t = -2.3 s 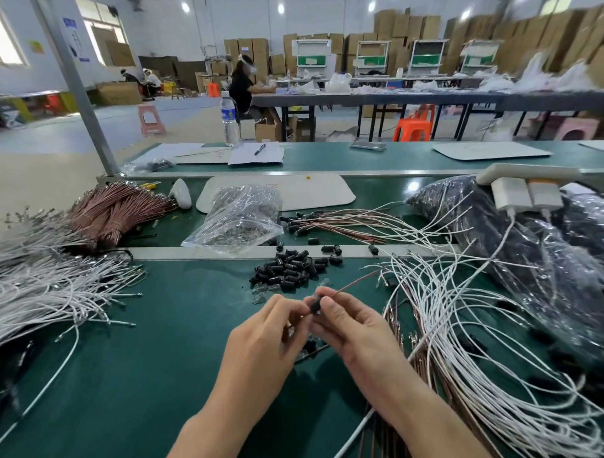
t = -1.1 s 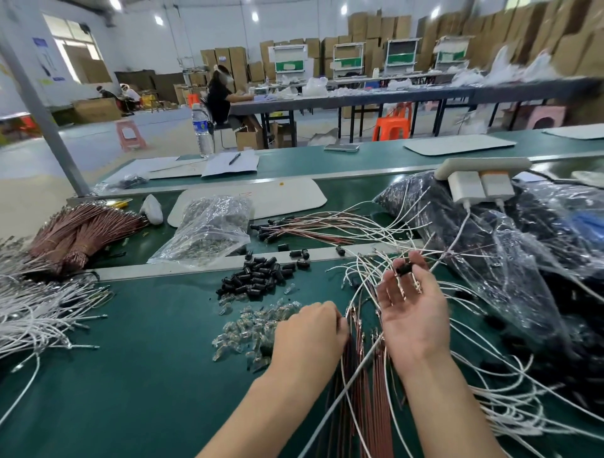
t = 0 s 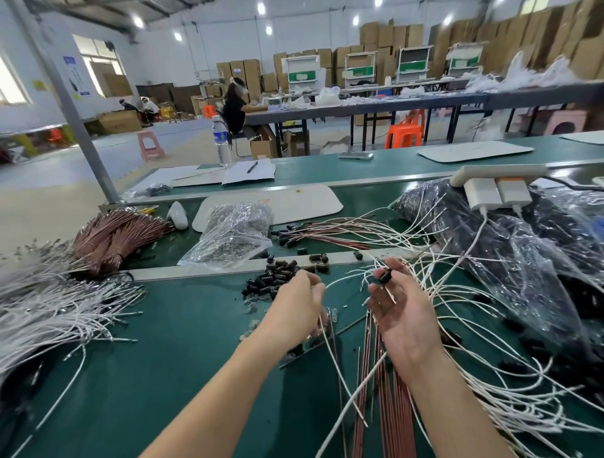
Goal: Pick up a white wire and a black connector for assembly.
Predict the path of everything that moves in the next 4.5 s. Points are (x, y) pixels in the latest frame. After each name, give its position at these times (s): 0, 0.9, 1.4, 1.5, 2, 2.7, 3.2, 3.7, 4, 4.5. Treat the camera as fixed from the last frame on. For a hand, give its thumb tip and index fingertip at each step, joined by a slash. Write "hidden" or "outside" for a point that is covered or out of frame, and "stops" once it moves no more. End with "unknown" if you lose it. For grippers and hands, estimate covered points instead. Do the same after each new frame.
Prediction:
black connector socket: (384, 278) (358, 288) (354, 282) (355, 283) (348, 287) (352, 290) (348, 295) (351, 295) (350, 293) (347, 287)
brown wire: (408, 262) (383, 259) (393, 258) (394, 257) (387, 259) (394, 262) (387, 265) (389, 264) (389, 264) (393, 260)
white wire: (330, 349) (185, 337) (184, 339) (188, 336) (190, 341) (263, 311) (230, 329) (223, 278) (222, 336) (213, 337)
left hand: (320, 282)/(321, 287) (183, 327)/(184, 323) (253, 300)/(254, 296) (262, 304)/(259, 302) (262, 302)/(270, 301) (257, 308)/(267, 284) (221, 323)/(221, 325) (179, 250)/(184, 260) (167, 331)/(147, 329) (276, 307)/(280, 302)
right hand: (389, 270)/(381, 258) (364, 283)/(353, 274) (360, 282)/(352, 272) (359, 281)/(352, 269) (350, 287)/(346, 271) (354, 287)/(351, 274) (348, 289)/(345, 277) (353, 289)/(348, 277) stops

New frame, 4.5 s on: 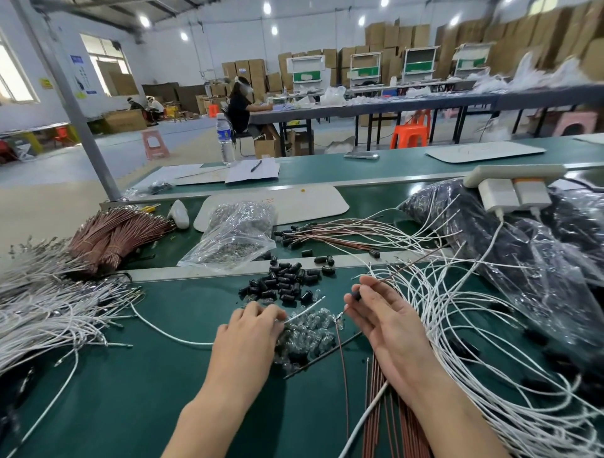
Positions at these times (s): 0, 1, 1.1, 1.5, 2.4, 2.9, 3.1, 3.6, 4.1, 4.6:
black connector socket: (356, 294) (353, 292) (348, 294) (352, 293) (331, 304) (321, 309) (306, 315) (294, 310) (254, 293) (248, 298)
brown wire: (406, 265) (398, 264) (395, 265) (395, 268) (371, 293) (364, 294) (364, 297) (338, 298) (308, 274) (294, 269)
white wire: (213, 344) (232, 354) (231, 354) (231, 356) (228, 356) (230, 355) (231, 354) (314, 306) (351, 276) (337, 256)
left hand: (280, 313)/(284, 308) (302, 331)/(305, 328) (303, 330)/(305, 328) (302, 332)/(306, 328) (301, 322)/(304, 316) (309, 325)/(306, 316) (310, 323)/(312, 301) (293, 316)/(296, 301) (251, 303)/(252, 285) (247, 302)/(252, 298)
right hand: (363, 292)/(356, 280) (360, 293)/(348, 279) (354, 294)/(342, 280) (357, 292)/(346, 280) (336, 301)/(327, 287) (329, 301)/(321, 294) (317, 308)/(310, 301) (354, 288)/(349, 282) (437, 264)/(429, 263) (416, 266)/(398, 261)

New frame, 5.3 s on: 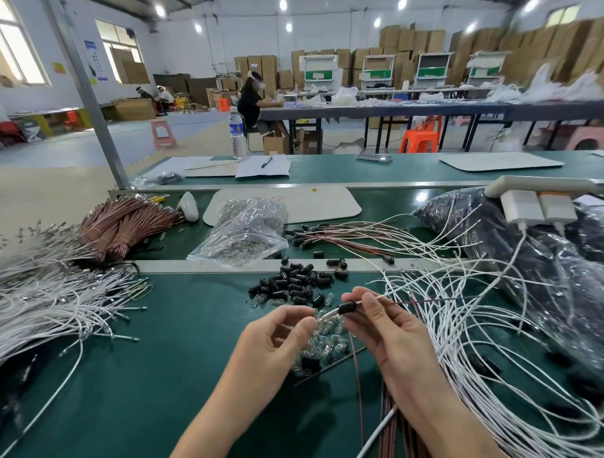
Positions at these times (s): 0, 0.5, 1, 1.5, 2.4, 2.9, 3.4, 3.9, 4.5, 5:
brown wire: (411, 301) (407, 305) (400, 307) (398, 304) (393, 301) (394, 299) (388, 297) (387, 301) (403, 304) (403, 303)
white wire: (401, 292) (396, 295) (395, 293) (397, 293) (411, 294) (410, 286) (397, 281) (392, 279) (398, 286) (398, 288)
left hand: (314, 318)/(317, 312) (313, 322)/(317, 323) (320, 328)/(327, 329) (322, 328)/(324, 331) (313, 324)/(316, 334) (316, 325)/(319, 338) (314, 323)/(317, 336) (314, 326)/(317, 335) (254, 307)/(254, 318) (284, 330)/(278, 327)
right hand: (366, 298)/(350, 293) (367, 298)/(351, 293) (328, 321)/(324, 306) (332, 323)/(332, 306) (324, 329)/(323, 302) (326, 333)/(324, 307) (324, 329)/(321, 303) (321, 327)/(318, 304) (336, 318)/(327, 315) (335, 315)/(325, 316)

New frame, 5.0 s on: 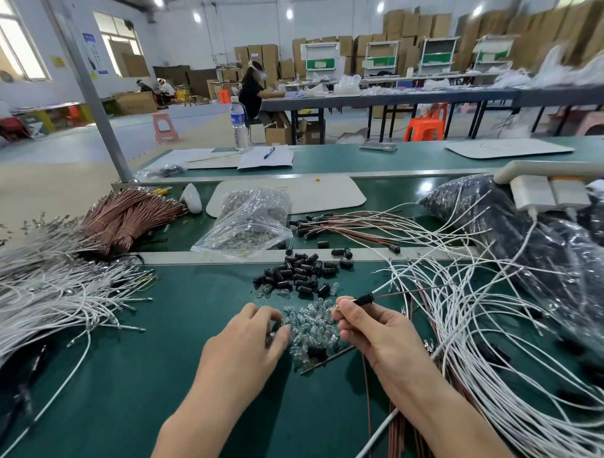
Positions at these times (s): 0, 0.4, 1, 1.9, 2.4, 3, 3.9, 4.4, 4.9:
black connector socket: (363, 299) (365, 299) (362, 299) (359, 301) (356, 304) (341, 302) (328, 308) (332, 310) (335, 309)
brown wire: (411, 291) (412, 293) (409, 296) (406, 296) (402, 299) (395, 301) (389, 305) (392, 305) (393, 301)
small clear bulb: hidden (283, 306) (325, 302) (326, 306) (326, 308) (320, 307) (316, 311) (324, 311) (326, 311)
left hand: (289, 319)/(284, 317) (292, 309)/(293, 306) (325, 309)/(325, 302) (324, 316)/(325, 306) (327, 316)/(330, 301) (322, 316)/(322, 306) (320, 320)/(322, 305) (326, 321)/(328, 311) (329, 321)/(330, 311)
right hand: (342, 304)/(331, 304) (346, 304)/(333, 303) (343, 305)/(330, 303) (339, 307)/(327, 304) (336, 309)/(322, 307) (344, 295)/(321, 296) (338, 299)/(314, 298) (341, 303)/(325, 297) (345, 301)/(328, 298)

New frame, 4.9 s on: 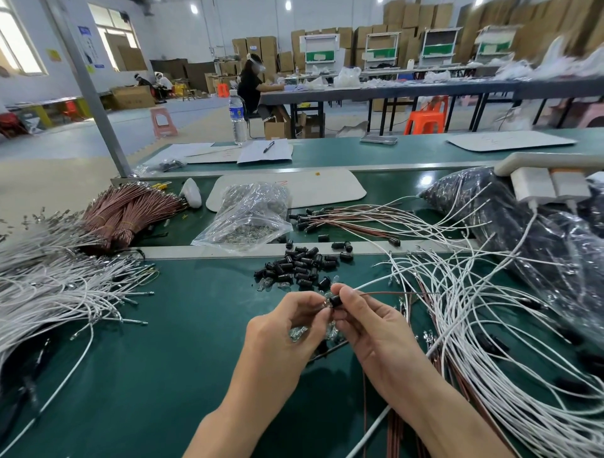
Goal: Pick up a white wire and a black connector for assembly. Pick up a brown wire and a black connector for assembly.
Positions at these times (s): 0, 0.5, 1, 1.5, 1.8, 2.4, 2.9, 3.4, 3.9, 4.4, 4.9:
black connector socket: (335, 301) (332, 301) (305, 307) (295, 308) (288, 307) (284, 302) (215, 269) (290, 164) hidden hidden hidden
brown wire: (393, 293) (395, 298) (385, 304) (382, 302) (374, 307) (370, 301) (300, 276) (364, 171) hidden hidden hidden
white wire: (398, 273) (402, 275) (409, 295) (406, 295) (400, 302) (393, 293) (340, 277) (392, 169) hidden hidden hidden
brown wire: (363, 380) (363, 380) (363, 380) (363, 380) (363, 380) (363, 380) (363, 380) (363, 380) (390, 421) (358, 422) (198, 304)
left hand: (330, 313)/(330, 303) (325, 309)/(331, 296) (324, 311)/(311, 310) (309, 309)/(306, 311) (304, 300)/(296, 316) (298, 289)/(300, 313) (208, 260)/(212, 278) (288, 165)/(292, 175) (363, 345)/(335, 362) (343, 286)/(334, 306) (214, 292)/(215, 292)
right hand: (345, 293)/(328, 290) (343, 294)/(326, 287) (336, 301)/(324, 297) (333, 301)/(321, 305) (329, 304)/(316, 305) (336, 293)/(324, 293) (369, 278)/(355, 271) (417, 148)/(408, 172) (433, 254)/(418, 251) (431, 277)/(422, 262) (343, 274)/(335, 259)

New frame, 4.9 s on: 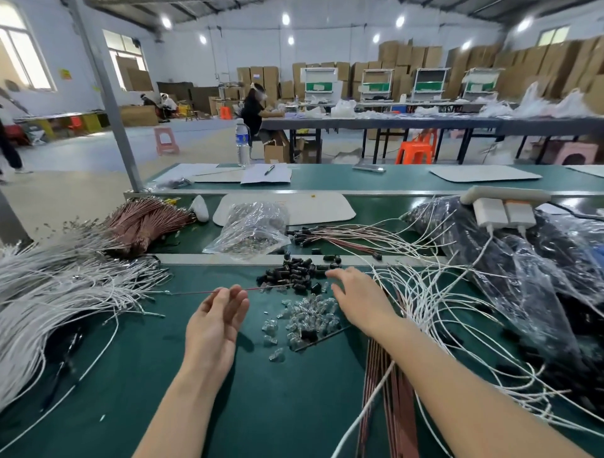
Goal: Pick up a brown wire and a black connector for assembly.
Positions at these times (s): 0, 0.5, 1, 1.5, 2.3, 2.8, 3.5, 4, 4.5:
brown wire: (222, 290) (229, 278) (268, 272) (272, 271) (275, 271) (273, 274) (265, 265) stops
black connector socket: (324, 273) (329, 280) (339, 290) (338, 289) (338, 288) (335, 291) (335, 286) stops
left hand: (224, 291)/(226, 290) (227, 284)/(229, 286) (258, 275)/(257, 277) (265, 275)/(265, 280) (270, 275)/(269, 284) (265, 275)/(263, 285) (258, 274)/(257, 276) (265, 276)/(263, 274) (263, 277)/(260, 273)
right hand: (332, 280)/(326, 268) (331, 287)/(328, 274) (340, 297)/(339, 286) (337, 298)/(336, 287) (336, 298)/(338, 284) (333, 301)/(336, 284) (334, 292)/(336, 280) (334, 291)/(333, 285) (333, 290)/(333, 284)

